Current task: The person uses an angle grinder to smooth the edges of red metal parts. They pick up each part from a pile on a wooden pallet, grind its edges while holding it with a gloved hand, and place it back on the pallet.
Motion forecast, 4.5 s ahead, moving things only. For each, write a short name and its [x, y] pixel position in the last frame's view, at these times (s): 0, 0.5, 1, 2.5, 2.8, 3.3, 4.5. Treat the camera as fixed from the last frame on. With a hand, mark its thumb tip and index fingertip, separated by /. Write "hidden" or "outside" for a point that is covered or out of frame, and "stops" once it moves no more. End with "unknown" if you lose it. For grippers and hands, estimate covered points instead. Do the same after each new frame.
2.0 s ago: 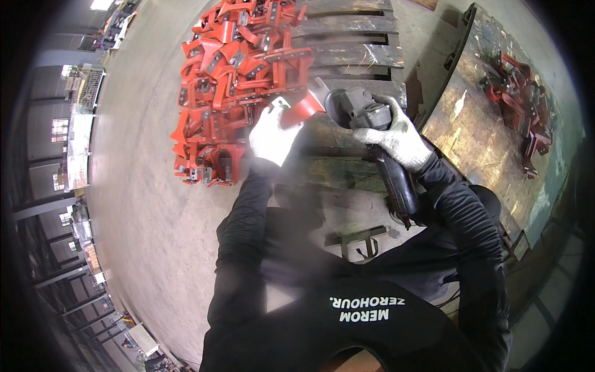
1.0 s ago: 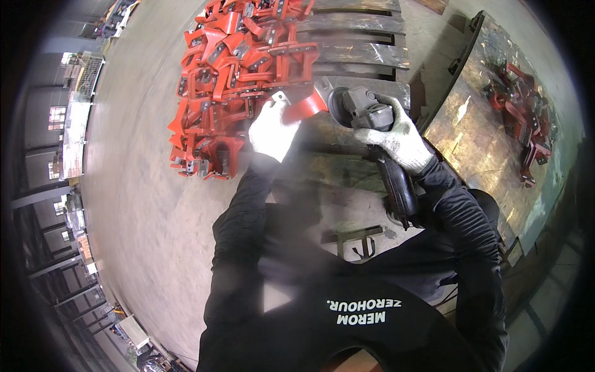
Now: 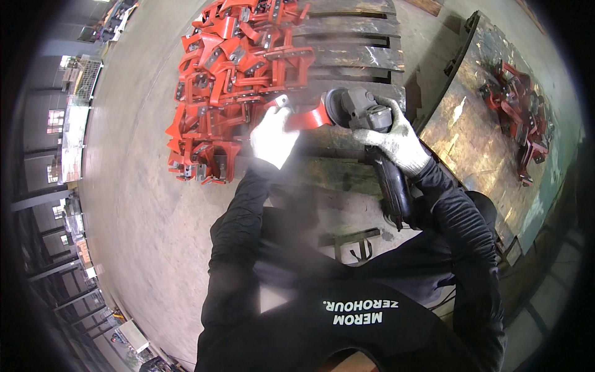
dark grey angle grinder: [379, 147] [380, 149] [383, 152] [371, 115] [363, 92] hidden [369, 108]
red metal bracket: [308, 117] [307, 115] [303, 108] [364, 139] [375, 117] [363, 105] [304, 134]
left hand: [298, 130]/[286, 111] [300, 130]/[288, 110] [294, 121]/[282, 106] [326, 121]/[343, 119] [342, 113]/[353, 112] [332, 109]/[342, 106] [281, 126]/[281, 123]
right hand: [360, 137]/[376, 101] [359, 142]/[373, 105] [373, 142]/[370, 122] [367, 124]/[369, 92] [394, 113]/[390, 90] [385, 116]/[386, 83] [374, 130]/[375, 92]

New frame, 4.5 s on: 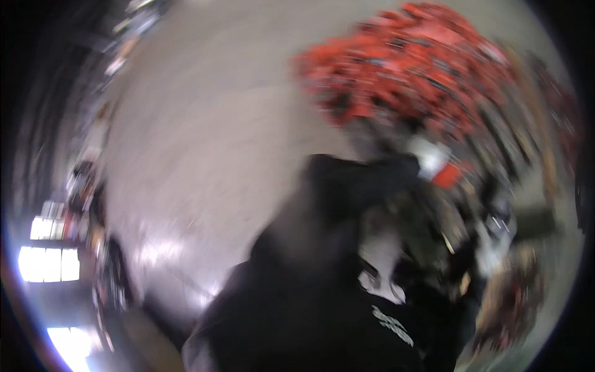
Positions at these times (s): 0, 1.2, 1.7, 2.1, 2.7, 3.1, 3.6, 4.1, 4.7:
dark grey angle grinder: [493, 216] [477, 236] [471, 242] [482, 218] [478, 223] [472, 226] [482, 229] [488, 235] [477, 240]
red metal bracket: [447, 175] [451, 173] [460, 157] [449, 169] [457, 162] [456, 158] [458, 152] [457, 161] [448, 176]
left hand: [444, 153]/[442, 149] [450, 147]/[453, 147] [449, 137]/[456, 144] [453, 159]/[457, 166] [455, 155]/[458, 162] [447, 145]/[453, 151] [450, 139]/[455, 148] [451, 143]/[456, 154] [445, 180]/[450, 167]
right hand: [480, 229]/[505, 213] [479, 222]/[499, 208] [477, 221]/[496, 215] [473, 210]/[502, 196] [466, 215]/[494, 200] [460, 223]/[489, 207] [472, 222]/[500, 209] [477, 226]/[505, 216] [473, 229]/[493, 228]

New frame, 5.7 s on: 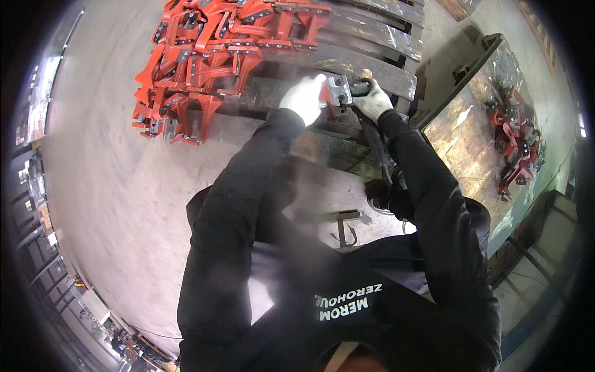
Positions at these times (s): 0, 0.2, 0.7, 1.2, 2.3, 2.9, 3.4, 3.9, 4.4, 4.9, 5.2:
dark grey angle grinder: [367, 121] [369, 141] [364, 135] [366, 132] [364, 124] [359, 120] [362, 109] [362, 112] [353, 113] [416, 102] [486, 127]
red metal bracket: [333, 94] [335, 92] [339, 90] [341, 89] [348, 86] [344, 90] [346, 91] [343, 91] [342, 91] [320, 91] [317, 94]
left hand: [320, 99]/[321, 82] [320, 99]/[321, 80] [330, 99]/[331, 79] [331, 100]/[331, 79] [332, 95]/[333, 75] [331, 97]/[332, 77] [331, 96]/[332, 77] [330, 97]/[331, 77] [329, 97]/[330, 78] [322, 102]/[316, 81] [317, 99]/[309, 81]
right hand: [350, 101]/[347, 88] [352, 118]/[367, 102] [357, 140]/[372, 117] [358, 138]/[373, 116] [355, 138]/[368, 107] [354, 135]/[365, 104] [353, 121]/[366, 93] [350, 106]/[364, 78] [351, 122]/[361, 92] [404, 106]/[426, 87] [508, 107]/[500, 91]

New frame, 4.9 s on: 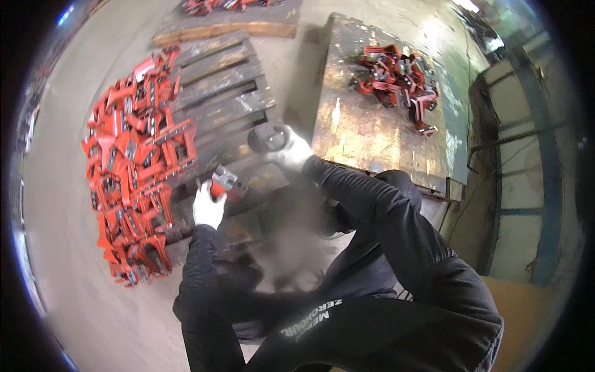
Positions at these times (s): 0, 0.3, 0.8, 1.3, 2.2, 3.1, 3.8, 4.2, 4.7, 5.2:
dark grey angle grinder: [277, 147] [318, 122] [355, 104] [315, 139] [307, 168] [308, 159] [287, 149] [281, 145] [265, 132] [273, 141]
red metal bracket: [226, 185] [222, 190] [309, 155] [391, 126] stops
red metal bracket: hidden hidden hidden hidden hidden [108, 199] [208, 140] [233, 141] [234, 143] [237, 135]
left hand: [225, 196]/[212, 183] [220, 196]/[207, 188] [332, 143]/[312, 128] [150, 204]/[143, 192] [127, 272]/[117, 265] [109, 205]/[106, 210] [203, 158]/[189, 142] [230, 152]/[221, 141] [229, 151]/[220, 140] [231, 148]/[223, 136]
right hand: [268, 159]/[278, 128] [311, 93]/[315, 79] [383, 60]/[359, 54] [328, 79]/[310, 81] [304, 137]/[315, 115] [304, 137]/[304, 134] [272, 131]/[290, 118] [270, 134]/[271, 124] [251, 126]/[252, 119] [253, 142]/[268, 113]

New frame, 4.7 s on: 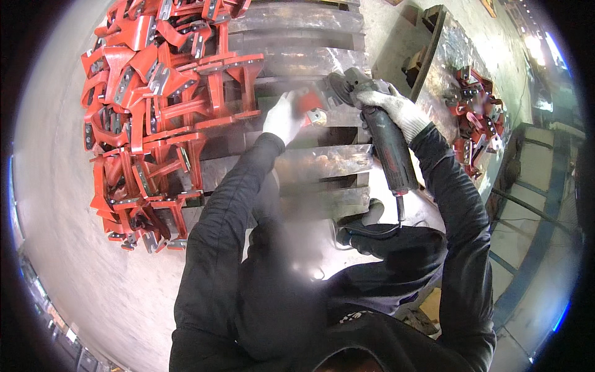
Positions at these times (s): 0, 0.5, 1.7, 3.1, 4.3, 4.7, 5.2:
dark grey angle grinder: [381, 130] [391, 149] [393, 145] [387, 126] [388, 156] [391, 161] [380, 139]
red metal bracket: [311, 105] [320, 98] [323, 98] [321, 99] [338, 158] [331, 134] [344, 149]
left hand: [303, 114]/[293, 93] [307, 111]/[300, 90] [307, 110]/[304, 88] [305, 111]/[304, 91] [331, 150]/[332, 145] [315, 129]/[321, 123] [320, 138]/[336, 137]
right hand: [368, 113]/[366, 101] [370, 141]/[390, 106] [367, 138]/[387, 100] [375, 107]/[375, 98] [375, 144]/[395, 117] [379, 150]/[398, 125] [371, 157]/[391, 123]

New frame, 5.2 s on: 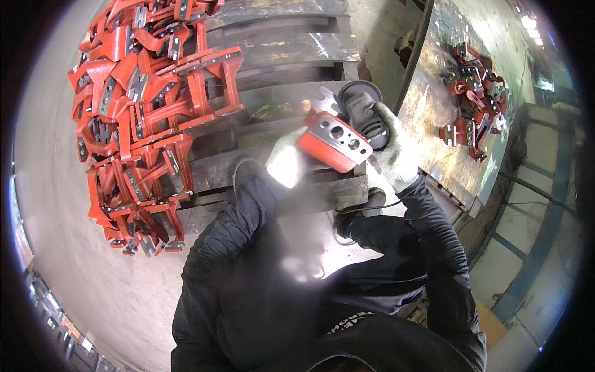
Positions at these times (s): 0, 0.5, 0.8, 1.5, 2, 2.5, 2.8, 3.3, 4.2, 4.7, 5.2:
dark grey angle grinder: [369, 123] [359, 111] [354, 108] [354, 111] [380, 133] [376, 142] [374, 147] [374, 158] [361, 135] [366, 139] [368, 143]
red metal bracket: [331, 138] [347, 144] [347, 145] [342, 142] [292, 108] [299, 110] [300, 112] [292, 102] [311, 115] [303, 103] [293, 101]
left hand: [303, 128]/[321, 125] [320, 133]/[335, 133] [317, 134]/[334, 131] [311, 133]/[331, 132] [282, 98]/[271, 97] [283, 102]/[277, 98] [281, 105]/[282, 102] [268, 97]/[280, 95] [315, 107]/[325, 105] [286, 108]/[300, 105] [285, 101]/[299, 100]
right hand: [361, 143]/[380, 104] [355, 145]/[370, 106] [357, 145]/[367, 110] [368, 139]/[368, 116] [364, 147]/[390, 105] [357, 153]/[379, 106] [361, 145]/[380, 105] [362, 152]/[375, 116] [342, 148]/[368, 99] [349, 153]/[371, 108] [353, 162]/[378, 112]

